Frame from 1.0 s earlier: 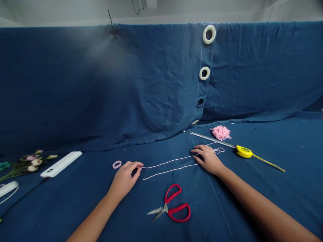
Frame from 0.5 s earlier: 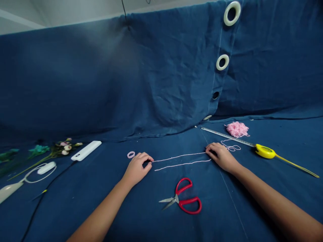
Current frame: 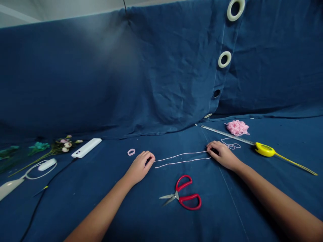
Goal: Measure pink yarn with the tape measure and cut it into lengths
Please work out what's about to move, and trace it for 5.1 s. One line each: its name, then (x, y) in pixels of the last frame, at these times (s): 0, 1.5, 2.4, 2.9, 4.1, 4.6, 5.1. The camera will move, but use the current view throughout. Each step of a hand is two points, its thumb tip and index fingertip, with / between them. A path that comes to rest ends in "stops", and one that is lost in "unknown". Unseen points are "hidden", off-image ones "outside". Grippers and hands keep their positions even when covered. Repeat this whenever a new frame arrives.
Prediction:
short length of pink yarn: (182, 161) (183, 162) (177, 158) stops
short length of pink yarn: (181, 154) (182, 157) (177, 157) (178, 157) (174, 157) stops
left hand: (154, 159)/(155, 162) (156, 164)/(156, 168) (150, 157)/(150, 160) (149, 158)/(149, 161) (200, 154)/(200, 156) (200, 152)/(200, 155) (204, 150)/(204, 149)
right hand: (208, 150)/(208, 153) (207, 155)/(205, 152) (204, 156)/(204, 158) (210, 158)/(206, 157) (208, 155)/(206, 156) (208, 155)/(206, 156) (207, 149)/(206, 150)

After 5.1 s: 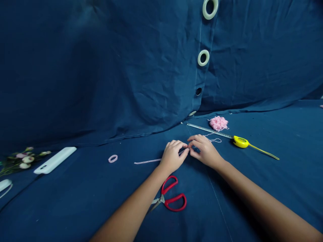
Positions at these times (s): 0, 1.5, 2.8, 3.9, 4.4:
red-handled scissors: (167, 197) (167, 197) (167, 197) (166, 203) (171, 206)
short length of pink yarn: (159, 161) (148, 181) (148, 181) (151, 196) (148, 196)
long tail of pink yarn ball: (215, 140) (202, 163) (195, 161) (183, 162) (178, 159)
left hand: (188, 150)/(188, 149) (165, 189)/(167, 188) (165, 190)/(163, 201) (149, 172)/(146, 179) (143, 167)/(140, 173)
right hand: (191, 149)/(190, 150) (172, 186)/(169, 189) (169, 193)/(169, 197) (170, 208)/(166, 198) (180, 209)/(172, 204)

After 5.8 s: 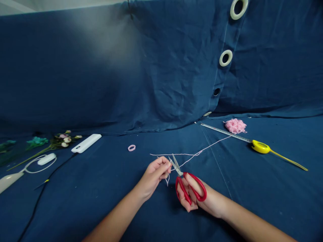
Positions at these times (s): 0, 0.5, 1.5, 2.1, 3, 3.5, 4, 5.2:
red-handled scissors: (185, 181) (184, 181) (186, 182) (188, 176) (176, 212) (174, 218) stops
short length of pink yarn: (168, 183) (166, 187) (165, 188) (165, 189) (165, 185) stops
long tail of pink yarn ball: (199, 153) (199, 153) (201, 156) (201, 155) (196, 159) stops
left hand: (171, 162)/(168, 169) (169, 161)/(168, 163) (175, 166)/(172, 171) (178, 168)/(176, 173) (164, 158)/(164, 158) stops
right hand: (188, 170)/(182, 198) (186, 171)/(183, 198) (188, 173)/(181, 199) (189, 171)/(183, 189) (178, 227)/(178, 217) (177, 235)/(172, 220) (176, 234)/(172, 217) (175, 237)/(178, 217)

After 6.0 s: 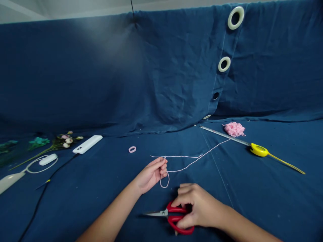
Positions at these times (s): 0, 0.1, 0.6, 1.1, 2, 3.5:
red-handled scissors: (171, 215) (171, 219) (163, 217) stops
short length of pink yarn: (165, 187) (165, 187) (165, 186) (165, 181) (165, 166) (176, 156)
long tail of pink yarn ball: (195, 161) (195, 161) (195, 162) (199, 170) (190, 196) (193, 183)
left hand: (166, 161)/(166, 162) (166, 161)/(166, 162) (166, 162)/(165, 164) (156, 154)/(156, 154) (178, 179)/(177, 182) (154, 150)/(155, 151)
right hand: (176, 232)/(172, 214) (176, 236)/(171, 216) (178, 193)/(173, 183) (180, 189)/(177, 184) (179, 179)/(179, 181) (203, 152)/(200, 153)

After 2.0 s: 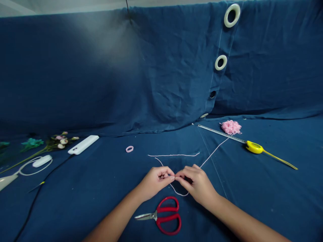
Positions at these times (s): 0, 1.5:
short length of pink yarn: (163, 165) (174, 155)
long tail of pink yarn ball: (187, 194) (190, 181)
left hand: (175, 177)/(174, 180) (151, 149)/(153, 150)
right hand: (177, 178)/(176, 180) (200, 150)/(197, 151)

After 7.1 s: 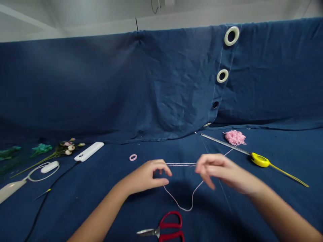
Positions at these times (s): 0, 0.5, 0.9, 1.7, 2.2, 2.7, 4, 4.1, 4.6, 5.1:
long tail of pink yarn ball: (193, 195) (189, 200) (182, 173) (182, 169) (183, 165) (184, 164) (183, 165) (182, 166) (191, 171) (190, 166)
left hand: (167, 183)/(169, 179) (160, 175)/(158, 179) (147, 163)/(146, 167) (142, 160)/(145, 160) (149, 163)/(149, 165) (153, 163)/(152, 165) (151, 163)/(148, 166) (152, 164)/(150, 165) (195, 174)/(196, 174) (189, 166)/(190, 170)
right hand: (199, 171)/(197, 175) (193, 187)/(191, 185) (195, 179)/(192, 177) (198, 172)/(197, 172) (205, 166)/(205, 168) (207, 166)/(208, 168) (205, 165)/(205, 167) (204, 165)/(203, 167) (198, 172)/(197, 173) (185, 204)/(182, 194)

